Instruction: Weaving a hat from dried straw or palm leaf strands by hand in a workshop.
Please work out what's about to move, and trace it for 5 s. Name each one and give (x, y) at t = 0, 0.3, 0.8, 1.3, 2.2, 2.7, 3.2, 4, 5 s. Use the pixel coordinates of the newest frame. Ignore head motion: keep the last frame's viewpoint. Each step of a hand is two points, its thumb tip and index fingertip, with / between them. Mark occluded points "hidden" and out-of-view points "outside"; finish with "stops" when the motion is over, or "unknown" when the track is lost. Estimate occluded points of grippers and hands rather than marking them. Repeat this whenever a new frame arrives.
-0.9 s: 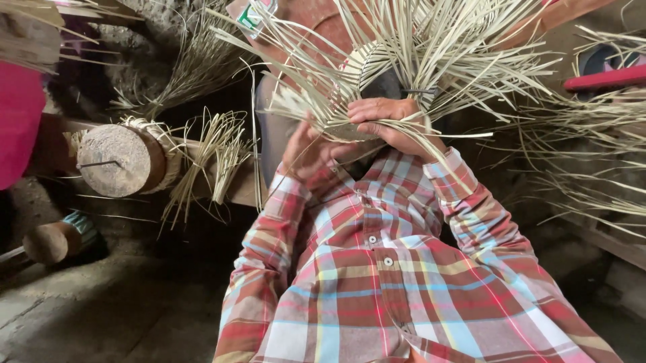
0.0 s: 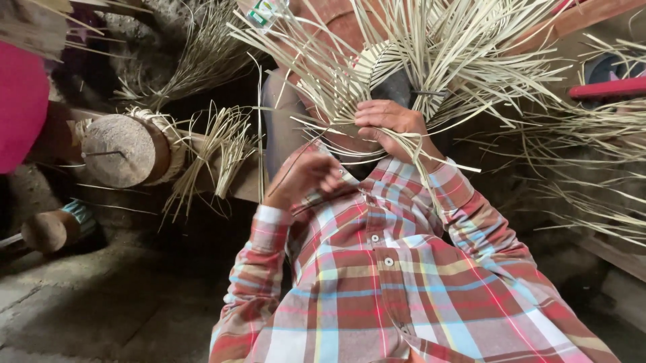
left hand: (326, 157)/(339, 160) (348, 132)/(360, 130) (306, 132)/(310, 123) (335, 113)/(333, 124) (291, 97)/(288, 97) (267, 78)/(271, 81) (260, 128)/(261, 122) (259, 119)/(259, 122) (225, 105)/(222, 93)
right hand: (355, 132)/(357, 123) (357, 137)/(358, 127) (352, 138)/(352, 133) (347, 192)/(342, 182) (354, 181)/(349, 169) (350, 187)/(345, 175) (343, 191)/(341, 175) (345, 189)/(345, 175) (340, 191)/(335, 178)

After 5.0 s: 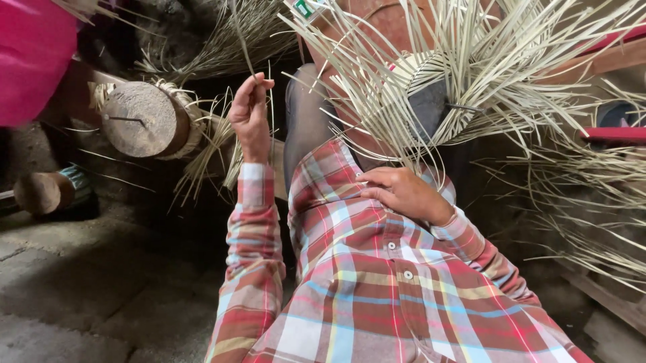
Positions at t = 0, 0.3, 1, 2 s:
single straw strand: (243, 42) (431, 151) (426, 100) (360, 122)
left hand: (263, 88)/(263, 76) (352, 140)/(357, 139) (338, 147)/(343, 136) (326, 135)/(328, 120)
right hand: (363, 193)/(359, 179) (365, 165)/(372, 135) (519, 75)/(507, 74) (391, 106)/(394, 108)

